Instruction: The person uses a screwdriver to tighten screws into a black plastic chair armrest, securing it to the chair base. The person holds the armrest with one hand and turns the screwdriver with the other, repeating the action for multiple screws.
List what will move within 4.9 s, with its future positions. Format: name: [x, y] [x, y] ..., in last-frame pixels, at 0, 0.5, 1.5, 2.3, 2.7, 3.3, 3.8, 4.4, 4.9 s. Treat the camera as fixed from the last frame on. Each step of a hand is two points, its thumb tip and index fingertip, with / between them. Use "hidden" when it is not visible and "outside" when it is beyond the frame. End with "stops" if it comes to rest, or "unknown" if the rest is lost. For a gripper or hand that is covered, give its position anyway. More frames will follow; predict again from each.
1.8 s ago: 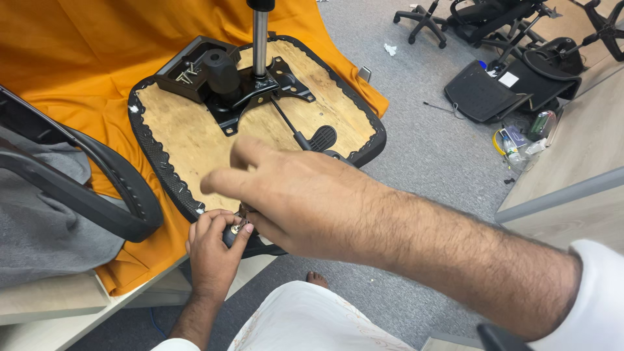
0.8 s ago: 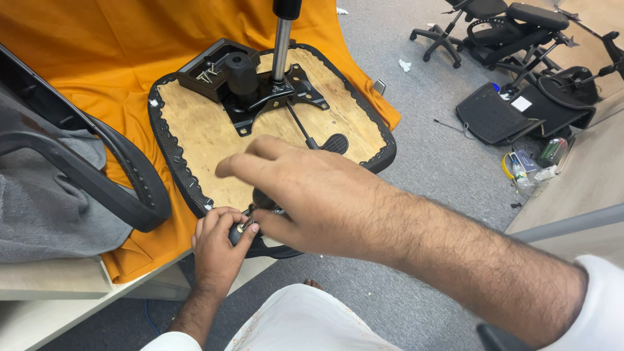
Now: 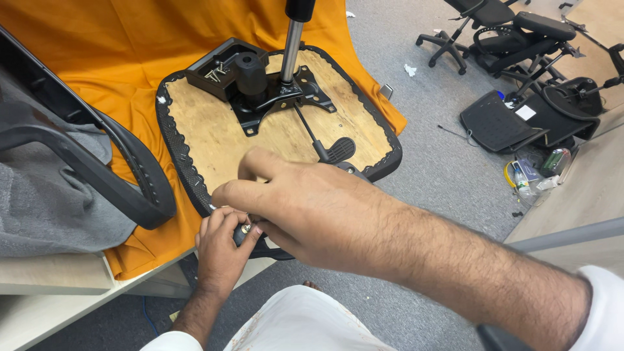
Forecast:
black-handled screwdriver: [257, 216] [251, 214] [253, 205] [258, 204] [260, 207] [313, 205] [341, 196] [316, 184] [309, 203]
left hand: [260, 229]/[248, 224] [261, 231]/[248, 224] [263, 231]/[250, 223] [263, 230]/[250, 223] [262, 230]/[252, 221] [261, 229]/[248, 221] [257, 228]/[253, 224] [234, 218]/[201, 219] [243, 215]/[235, 216]
right hand: [247, 236]/[212, 202] [239, 236]/[207, 194] [249, 215]/[213, 179] [241, 222]/[214, 184] [257, 227]/[262, 192] [310, 202]/[318, 185] [347, 191]/[354, 178] [333, 190]/[329, 172] [324, 206]/[321, 191]

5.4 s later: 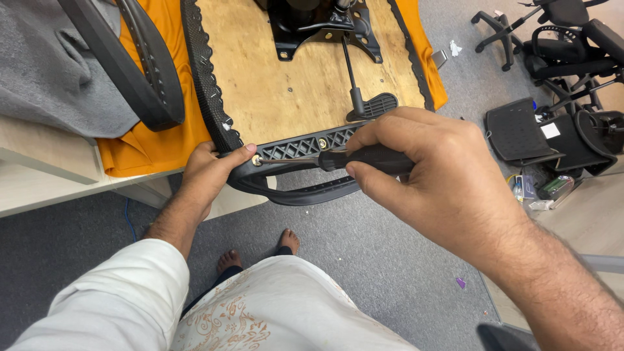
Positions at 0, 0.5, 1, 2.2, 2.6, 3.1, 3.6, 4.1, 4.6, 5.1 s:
black-handled screwdriver: [343, 160] [329, 161] [318, 157] [303, 167] [283, 163] [274, 157] [271, 158] [284, 151] [283, 148] [275, 155]
left hand: [252, 149]/[238, 151] [251, 149]/[235, 150] [250, 148]/[238, 150] [249, 153]/[227, 155] [264, 170]/[265, 162] [262, 166]/[261, 160] [261, 169]/[259, 160] [260, 167]/[260, 159] [260, 165]/[256, 156] [258, 164]/[254, 157]
right hand: [356, 170]/[355, 150] [353, 195]/[334, 156] [325, 184]/[296, 142] [344, 184]/[324, 168] [339, 190]/[338, 191] [317, 186]/[319, 177] [328, 184]/[310, 164] [301, 167]/[286, 143] [293, 163]/[305, 137] [295, 178]/[311, 153]

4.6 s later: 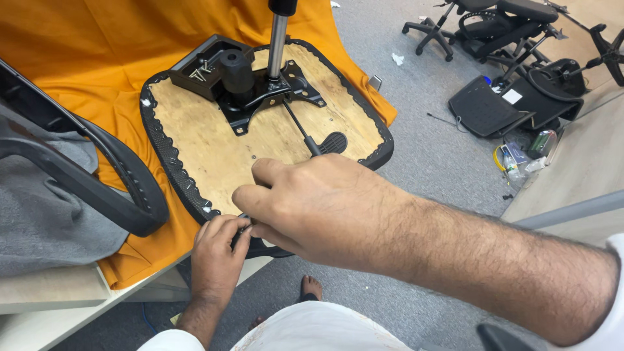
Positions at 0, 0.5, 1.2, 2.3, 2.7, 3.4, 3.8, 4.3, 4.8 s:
black-handled screwdriver: [251, 224] [249, 229] hidden [258, 158] [274, 204] [271, 222] [269, 216] [273, 215] [327, 193]
right hand: [262, 233]/[267, 209] [270, 244]/[279, 217] [268, 241]/[225, 210] [401, 97]/[377, 50] [282, 221]/[250, 180] [269, 232]/[259, 206] [265, 230]/[257, 189] [266, 224]/[254, 187] [328, 200]/[317, 180]

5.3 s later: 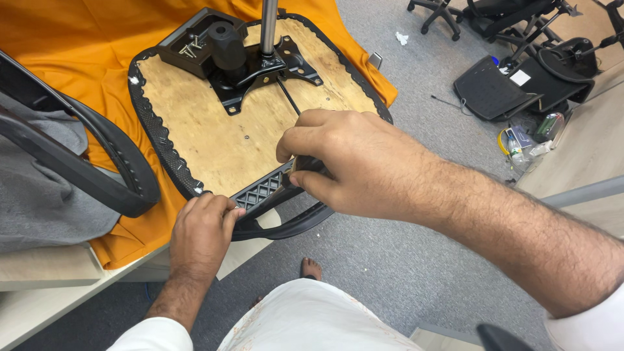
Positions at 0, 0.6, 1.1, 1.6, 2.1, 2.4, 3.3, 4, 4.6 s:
black-handled screwdriver: [297, 175] [304, 179] [292, 170] [277, 155] [262, 160] [263, 167] [253, 177] [254, 196] [233, 184]
left hand: [243, 213]/[230, 213] [237, 208]/[207, 205] [234, 208]/[213, 202] [237, 210]/[232, 203] [239, 212]/[233, 204] [239, 212]/[225, 196] [235, 210]/[227, 202] [232, 210]/[225, 202] [220, 210]/[229, 199]
right hand: [296, 182]/[291, 165] [300, 186]/[290, 168] [289, 178]/[280, 154] [279, 164]/[278, 146] [265, 169]/[262, 151] [267, 173]/[263, 154] [257, 175]/[258, 159] [256, 200]/[249, 170] [237, 192]/[246, 162]

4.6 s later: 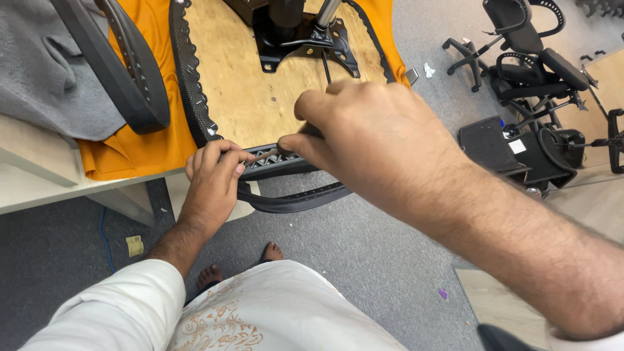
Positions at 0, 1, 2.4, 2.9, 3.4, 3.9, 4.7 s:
black-handled screwdriver: [295, 141] [295, 151] [297, 158] [290, 157] [296, 167] [304, 172] [294, 178]
left hand: [241, 167]/[253, 160] [252, 172]/[250, 164] [246, 170]/[244, 162] [247, 172]/[245, 162] [247, 171]/[246, 161] [246, 171]/[245, 160] [253, 173]/[258, 162]
right hand: [298, 151]/[315, 125] [292, 159]/[311, 140] [294, 171]/[314, 159] [300, 171]/[312, 148] [313, 185]/[296, 155] [329, 188]/[314, 165] [317, 202]/[305, 183]

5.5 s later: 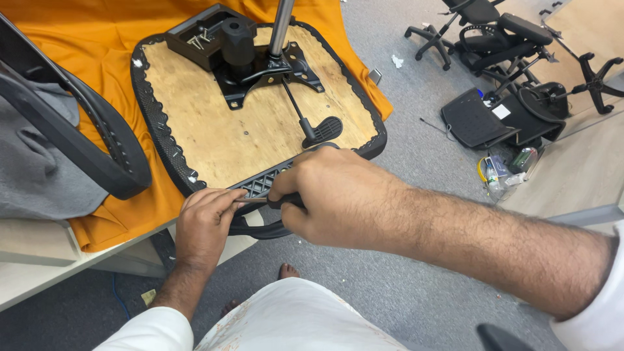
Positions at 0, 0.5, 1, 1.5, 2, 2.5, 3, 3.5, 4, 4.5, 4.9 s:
black-handled screwdriver: [283, 201] [272, 200] [271, 201] [270, 201] [263, 203] [272, 204] [279, 213] [274, 207] [271, 205] [282, 205] [275, 203]
right hand: [292, 211]/[280, 203] [283, 208]/[280, 207] [280, 208]/[278, 209] [274, 205]/[276, 206] [265, 212]/[276, 209] [278, 216]/[285, 210] [306, 241]/[293, 223] [317, 232]/[300, 212] [311, 232]/[288, 217] [299, 219]/[287, 211] [299, 220]/[308, 203]

